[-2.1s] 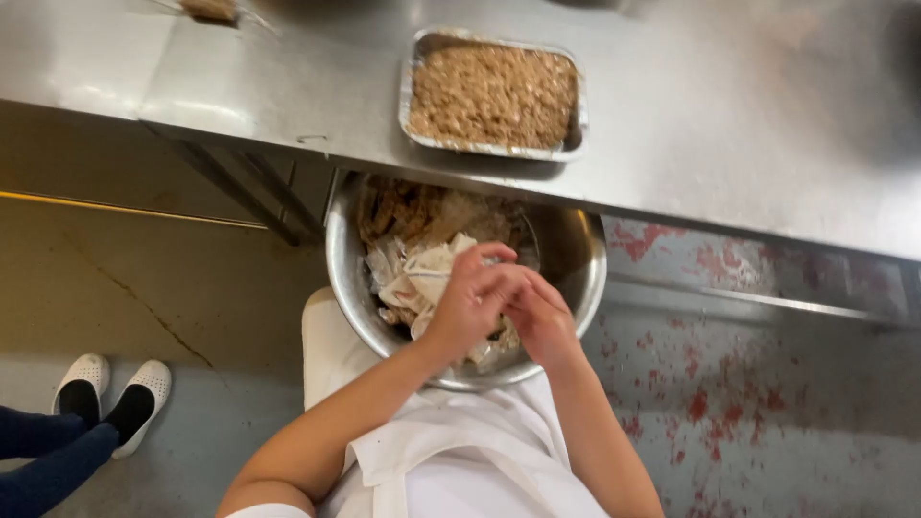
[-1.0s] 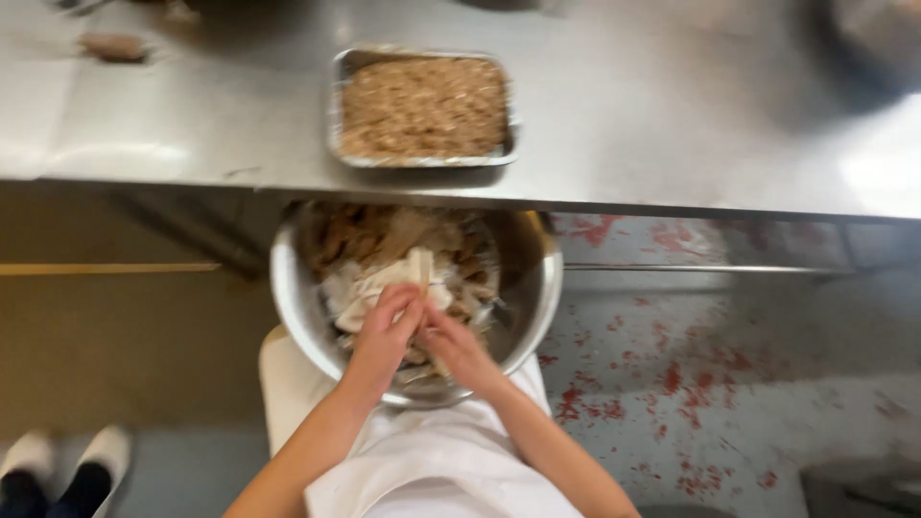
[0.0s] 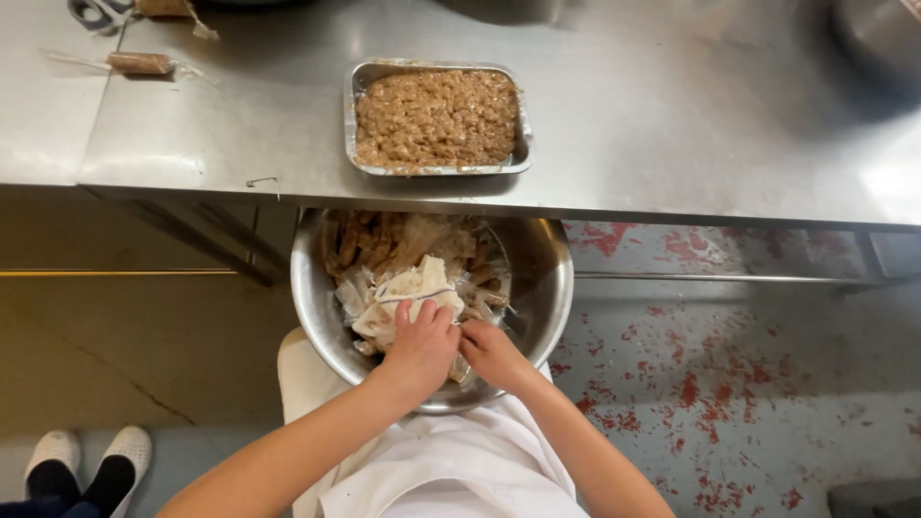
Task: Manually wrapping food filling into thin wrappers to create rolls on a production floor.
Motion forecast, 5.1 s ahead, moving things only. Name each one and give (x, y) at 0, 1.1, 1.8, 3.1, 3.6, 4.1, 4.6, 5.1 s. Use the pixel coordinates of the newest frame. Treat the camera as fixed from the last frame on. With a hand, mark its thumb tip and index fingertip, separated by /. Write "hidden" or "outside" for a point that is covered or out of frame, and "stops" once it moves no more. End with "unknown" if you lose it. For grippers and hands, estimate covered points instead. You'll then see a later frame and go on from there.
white cloth: (413, 295) (410, 302) (410, 302) (410, 302) (410, 302) (415, 310) (437, 309) (401, 272)
plastic-wrapped meat roll: (459, 331) (507, 312) (447, 336) (459, 346) (472, 346) (483, 346) hidden hidden
left hand: (452, 342)/(448, 337) (369, 199)/(400, 155) (431, 314)/(443, 325) (443, 352)/(445, 351) (455, 349)/(459, 349) (425, 333)/(433, 308) (431, 328)/(425, 302) (450, 318)/(453, 279)
right hand: (459, 342)/(461, 351) (520, 317)/(509, 321) (463, 312)/(460, 310) (465, 333)/(469, 330) unknown

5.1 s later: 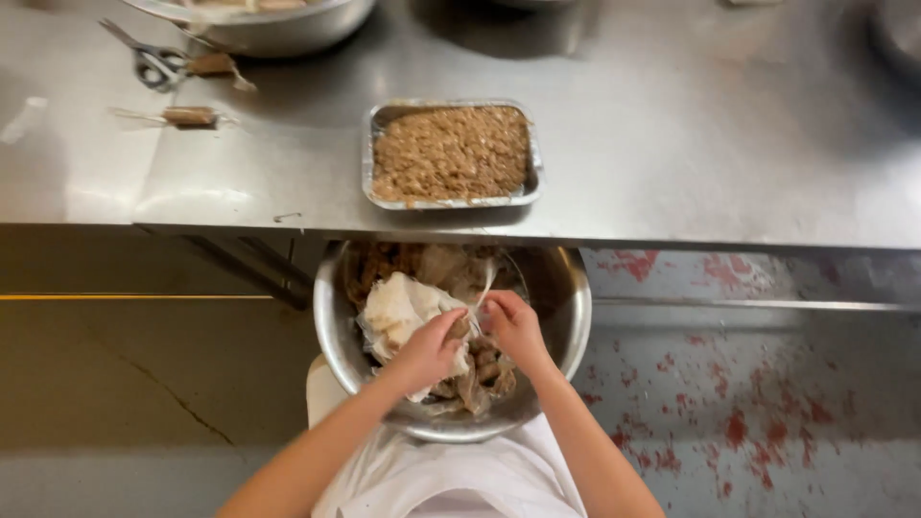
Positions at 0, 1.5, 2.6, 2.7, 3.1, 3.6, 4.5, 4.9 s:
plastic-wrapped meat roll: (466, 324) (495, 354) (475, 339) (476, 339) (475, 335) (481, 319) (482, 338) (569, 342)
left hand: (461, 351)/(464, 313) (493, 329)/(500, 333) (365, 251)/(359, 249) (325, 235)/(309, 224) (305, 233)/(306, 236) (473, 327)/(482, 323) (470, 349)/(465, 342) (430, 226)/(429, 209)
right hand: (489, 307)/(479, 300) (495, 381)/(492, 348) (486, 350)/(478, 364) (483, 349)/(476, 362) (493, 329)/(485, 334) (486, 317)/(482, 314) (475, 345)/(474, 350) (568, 333)/(555, 344)

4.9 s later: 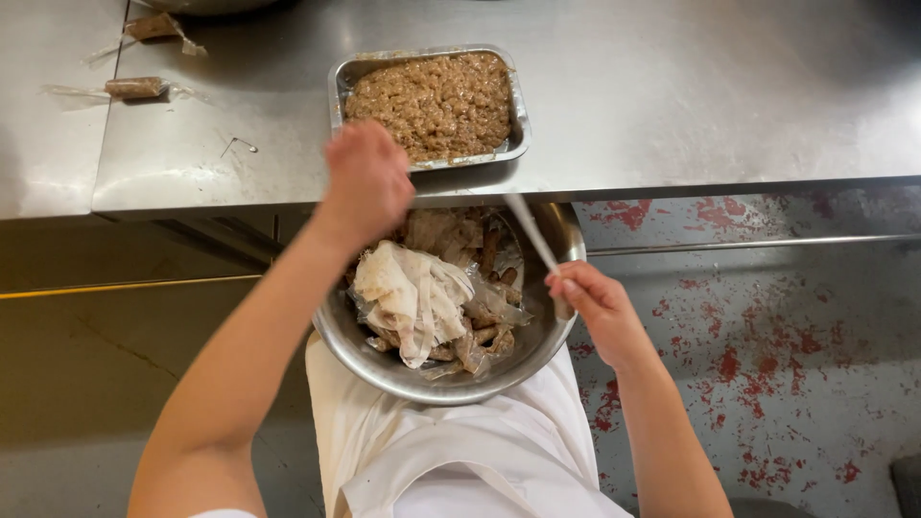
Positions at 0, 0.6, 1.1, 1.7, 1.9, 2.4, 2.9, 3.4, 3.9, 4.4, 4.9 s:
white cloth: (410, 296) (410, 296) (410, 296) (410, 296) (410, 296) (410, 296) (410, 296) (423, 327) (371, 314) stops
plastic-wrapped meat roll: (560, 299) (452, 288) (462, 335) (463, 336) (458, 345) (446, 358) (448, 394) hidden hidden hidden hidden
plastic-wrapped meat roll: hidden hidden hidden hidden hidden hidden hidden hidden (474, 304) (490, 313) (452, 319)
left hand: (408, 188)/(404, 169) (465, 310)/(474, 328) (451, 326)/(462, 332) (455, 340)/(450, 345) (453, 339)/(450, 343) (438, 364)/(444, 362) (415, 317)/(412, 303) (444, 344)/(448, 347) (475, 330)/(470, 285) (475, 308)/(483, 280) (450, 277)/(460, 297)
right hand: (558, 290)/(546, 302) (473, 278)/(467, 282) (460, 331)/(457, 333) (470, 332)/(465, 325) (463, 334)/(469, 332) (460, 351)/(452, 346) (449, 363)/(440, 365) (459, 360)/(452, 363) (490, 301)/(477, 287) (496, 317)/(493, 312) (455, 318)/(443, 322)

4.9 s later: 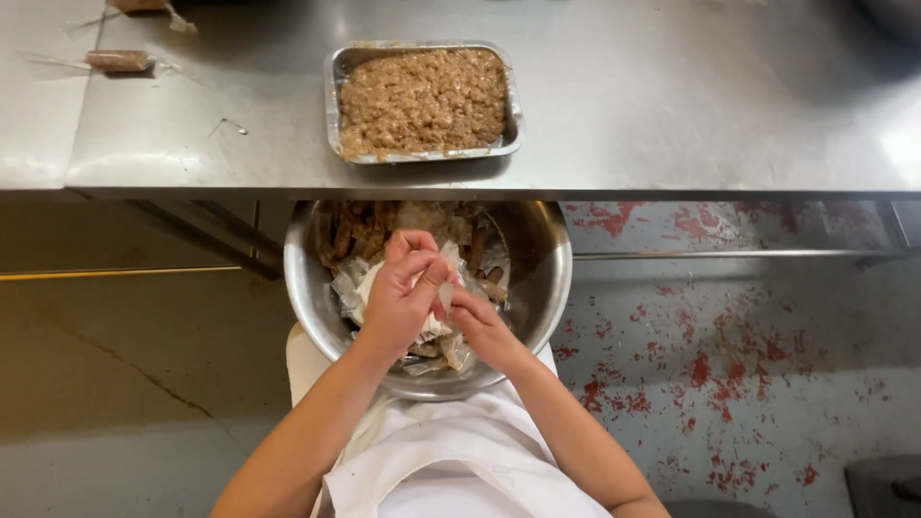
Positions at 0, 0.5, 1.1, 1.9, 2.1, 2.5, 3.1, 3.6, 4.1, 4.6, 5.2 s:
white cloth: (377, 291) (377, 291) (377, 291) (377, 291) (377, 291) (377, 291) (377, 291) (377, 291) (377, 291) (406, 270) (400, 283)
plastic-wrapped meat roll: (443, 302) (427, 284) (441, 313) (453, 286) (472, 280) (474, 284) (473, 290) (463, 287) (459, 321) (454, 304) (558, 287)
left hand: (446, 258)/(454, 280) (422, 256)/(429, 271) (250, 133)/(247, 139) (428, 245)/(431, 241) (462, 275)/(470, 277) (461, 288)/(467, 291) (425, 246)/(436, 249) (330, 176)/(336, 178) (440, 271)/(454, 269) (442, 301)/(451, 282) (364, 167)/(385, 134)
right hand: (445, 303)/(432, 307) (436, 289)/(422, 296) (443, 311)/(433, 318) (485, 270)/(478, 269) (488, 268)/(481, 266) (479, 268)/(473, 272) (485, 264)/(477, 276) (481, 269)/(472, 283) (457, 281)/(448, 297) (449, 295)/(444, 305) (564, 282)/(545, 294)

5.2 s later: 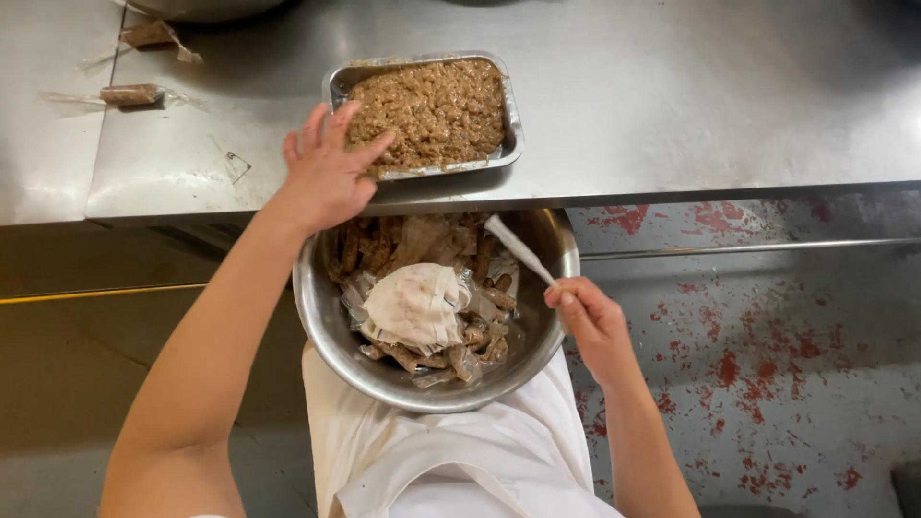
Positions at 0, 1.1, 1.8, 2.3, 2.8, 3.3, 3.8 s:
white cloth: (416, 305) (416, 305) (416, 305) (416, 305) (416, 305) (426, 321) (388, 337)
plastic-wrapped meat roll: (560, 299) (464, 293) (440, 334) (441, 341) (456, 344) (486, 346) hidden
left hand: (364, 186)/(384, 153) (440, 309)/(452, 320) (430, 334)/(432, 331) (435, 343)/(441, 337) (440, 353)/(446, 355) (429, 324)/(438, 312) (424, 335)/(434, 328)
right hand: (566, 294)/(547, 307) (463, 272)/(452, 279) (452, 327)/(442, 320) (448, 335)/(453, 331) (459, 341)/(446, 343) (492, 325)/(479, 333) (454, 353)/(443, 356)

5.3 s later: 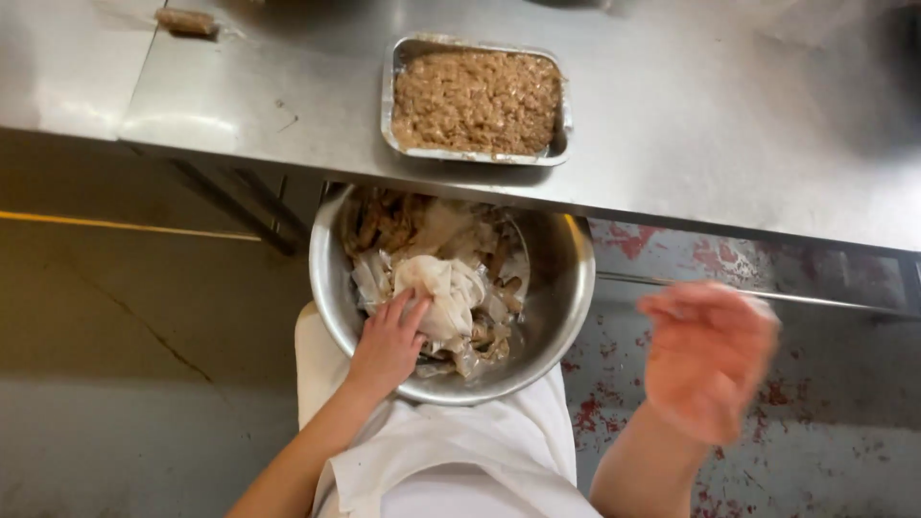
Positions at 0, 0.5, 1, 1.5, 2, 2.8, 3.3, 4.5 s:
white cloth: (439, 292) (439, 294) (434, 295) (461, 279) stops
plastic-wrapped meat roll: hidden hidden (519, 278) (483, 319) (443, 363) (449, 362) (473, 337) (538, 295)
left hand: (422, 335)/(428, 296) (421, 340)/(428, 304) (427, 332)/(433, 307) (480, 314)/(494, 324) (438, 303)/(446, 328) (421, 268)/(427, 284) (439, 301)/(446, 281) (491, 288)/(491, 253)
right hand: (711, 380)/(731, 301) (502, 272)/(487, 254) (537, 278)/(536, 282) (480, 326)/(472, 300) (444, 351)/(430, 363) (459, 321)/(450, 334) (467, 313)/(458, 326) (538, 297)/(537, 306)

